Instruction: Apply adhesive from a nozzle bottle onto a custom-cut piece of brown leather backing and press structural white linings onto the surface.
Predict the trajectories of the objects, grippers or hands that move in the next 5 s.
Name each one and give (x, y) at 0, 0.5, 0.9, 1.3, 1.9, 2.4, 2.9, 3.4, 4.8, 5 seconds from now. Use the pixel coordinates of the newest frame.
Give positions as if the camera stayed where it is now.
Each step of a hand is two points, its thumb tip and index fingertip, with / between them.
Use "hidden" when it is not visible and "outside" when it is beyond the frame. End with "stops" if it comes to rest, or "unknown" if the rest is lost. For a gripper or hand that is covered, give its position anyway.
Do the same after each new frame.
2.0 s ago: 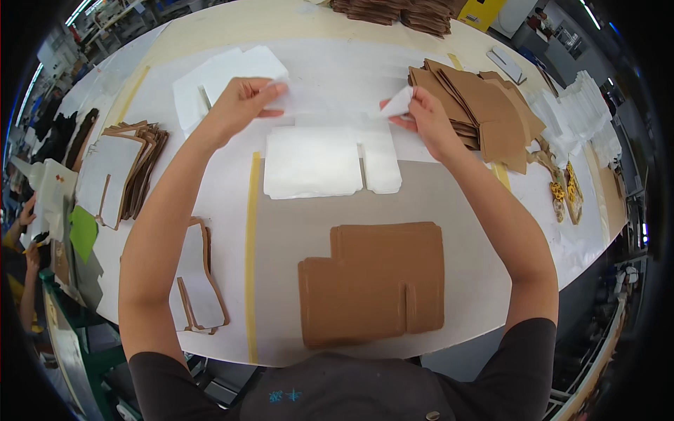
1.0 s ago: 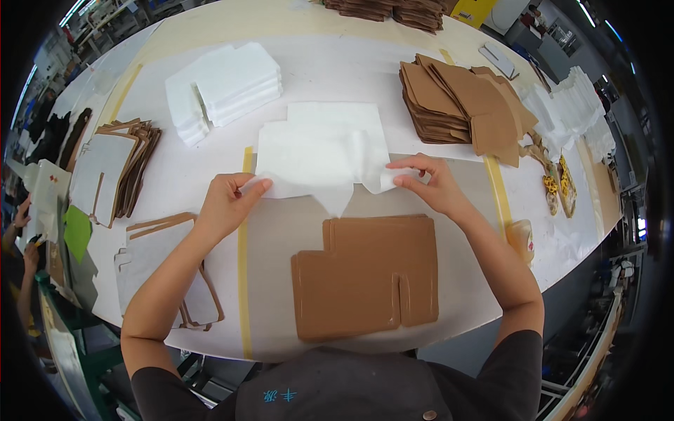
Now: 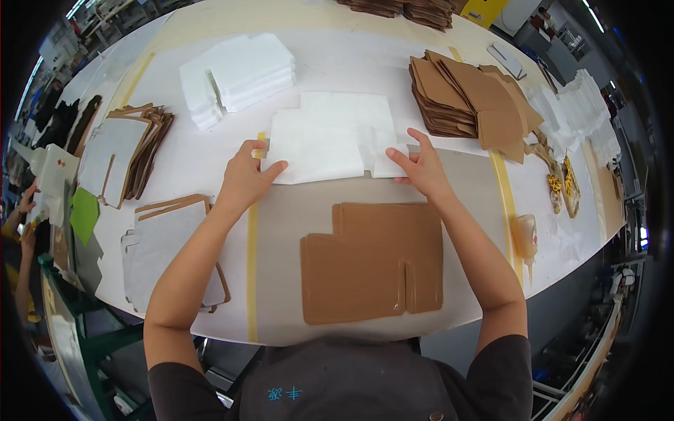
white slotted lining sheet: (331, 142) (362, 225) (379, 259) (378, 239) (378, 242) (376, 241) (375, 242) (374, 241) (387, 241) (386, 241)
left hand: (284, 170)/(261, 153) (292, 251)/(306, 240) (315, 289)/(325, 272) (317, 266)/(327, 249) (319, 272)/(326, 254) (313, 270)/(320, 254) (311, 272)/(318, 255) (308, 273)/(317, 254) (410, 256)/(426, 228) (409, 254)/(427, 229)
right hand: (391, 154)/(409, 135) (439, 238)/(431, 228) (444, 274)/(443, 255) (444, 256)/(442, 235) (443, 259)/(440, 239) (436, 257)/(432, 238) (440, 257)/(435, 239) (440, 257)/(436, 239) (435, 257)/(431, 240) (441, 261)/(439, 238)

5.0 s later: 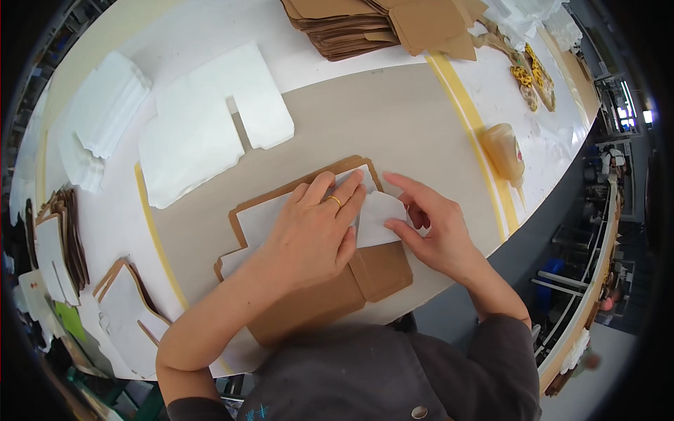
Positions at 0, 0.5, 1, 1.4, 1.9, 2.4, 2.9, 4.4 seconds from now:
white slotted lining sheet: (311, 226) (314, 223) (314, 222) (311, 226) (309, 224) (314, 221) (321, 216) (142, 320)
brown leather backing piece: (318, 257) (318, 257) (318, 257) (318, 257) (318, 257) (318, 257) (318, 257) (316, 232)
left hand: (347, 231)/(360, 190) (352, 223)/(359, 186) (353, 227)/(362, 187) (349, 230)/(363, 191) (351, 232)/(366, 185) (352, 235)/(366, 184) (308, 278)/(273, 233) (276, 338)/(235, 304)
right hand: (394, 224)/(381, 197) (412, 275)/(394, 274) unknown

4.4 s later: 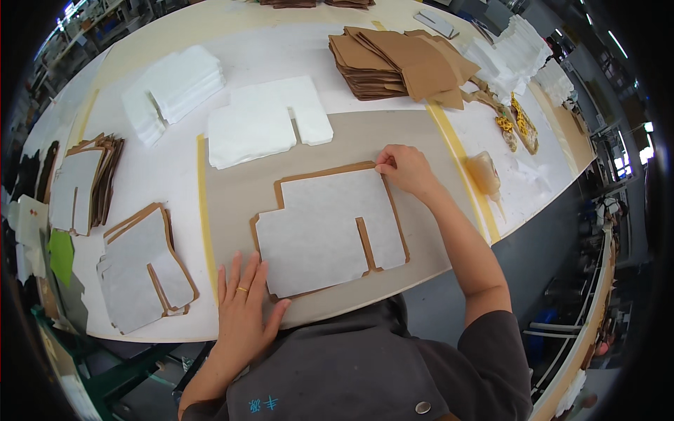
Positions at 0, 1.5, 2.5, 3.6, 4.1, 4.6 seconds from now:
brown leather backing piece: (329, 229) (146, 275) stops
nozzle bottle of amber adhesive: (483, 175) (488, 169) (448, 202) (414, 203) (367, 191) (363, 212)
left hand: (282, 308)/(257, 260) (257, 291)/(242, 271) (249, 308)/(249, 299) (249, 310)/(250, 302) (256, 309)/(256, 301) (255, 308)/(256, 298)
right hand: (382, 168)/(382, 162) (488, 167)/(492, 155) (453, 208)/(455, 194) (418, 208)/(426, 192) (363, 205)/(383, 174) (356, 228)/(369, 190)

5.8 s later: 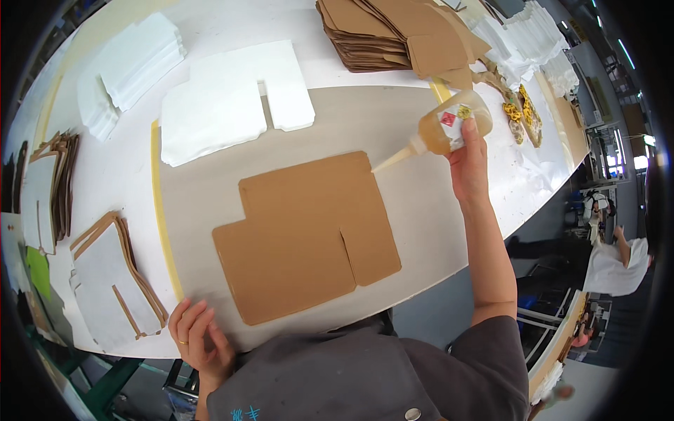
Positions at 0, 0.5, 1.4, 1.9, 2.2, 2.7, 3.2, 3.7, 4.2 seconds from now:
nozzle bottle of amber adhesive: (452, 124) (435, 133) (453, 258) (442, 127) (441, 132) (467, 223) (439, 183) (460, 207) (431, 206)
right hand: (467, 118)/(450, 108) (444, 124)/(434, 115) (467, 282)/(461, 228) (453, 127)/(447, 108) (446, 133)/(439, 114) (481, 233)/(477, 201) (451, 204)/(453, 159) (475, 222)/(461, 187) (435, 228)/(440, 187)

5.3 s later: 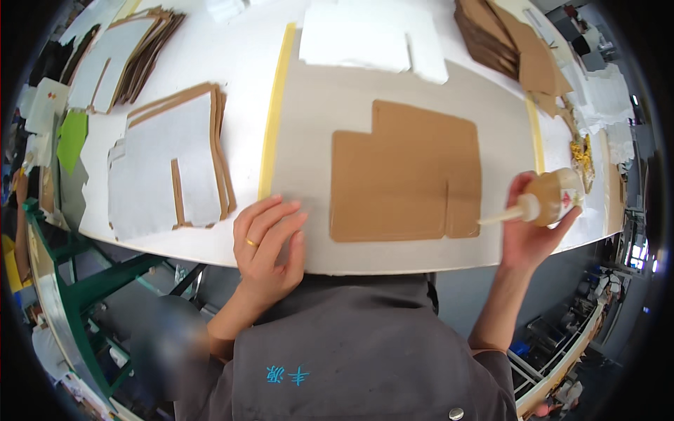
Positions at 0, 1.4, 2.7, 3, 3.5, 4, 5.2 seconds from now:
white slotted lining sheet: (371, 37) (376, 35) outside outside outside outside (376, 37)
left hand: (293, 232)/(301, 218) (375, 24)/outside outside outside outside outside (321, 53)/(303, 41)
right hand: (576, 211)/(554, 174) outside/(396, 5) outside/(447, 4) (440, 23)/(442, 26) outside outside (426, 70)/(439, 53)

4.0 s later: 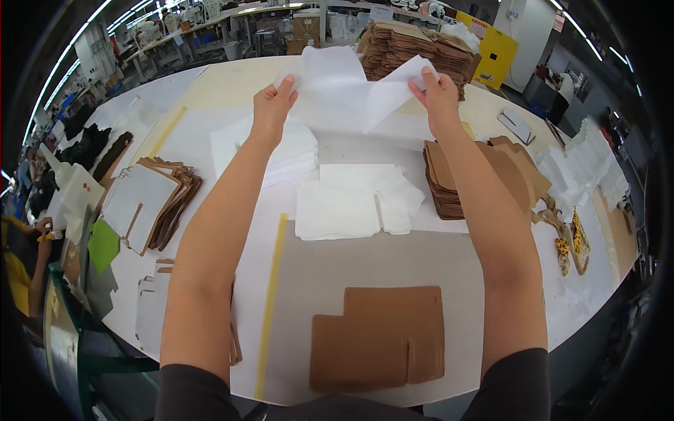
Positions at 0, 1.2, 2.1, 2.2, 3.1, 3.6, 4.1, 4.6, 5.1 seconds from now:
white slotted lining sheet: (350, 93) (353, 217) (373, 292) (376, 305) (377, 314) (378, 315) (384, 316) (376, 317) (371, 316)
left hand: (292, 76)/(299, 86) (308, 239)/(294, 224) (299, 287)/(312, 267) (300, 307)/(316, 294) (321, 338)/(329, 326) (324, 342)/(329, 329) (317, 342)/(323, 330) stops
right hand: (425, 67)/(421, 77) (397, 240)/(410, 217) (431, 284)/(424, 262) (439, 300)/(429, 284) (438, 324)/(433, 313) stops

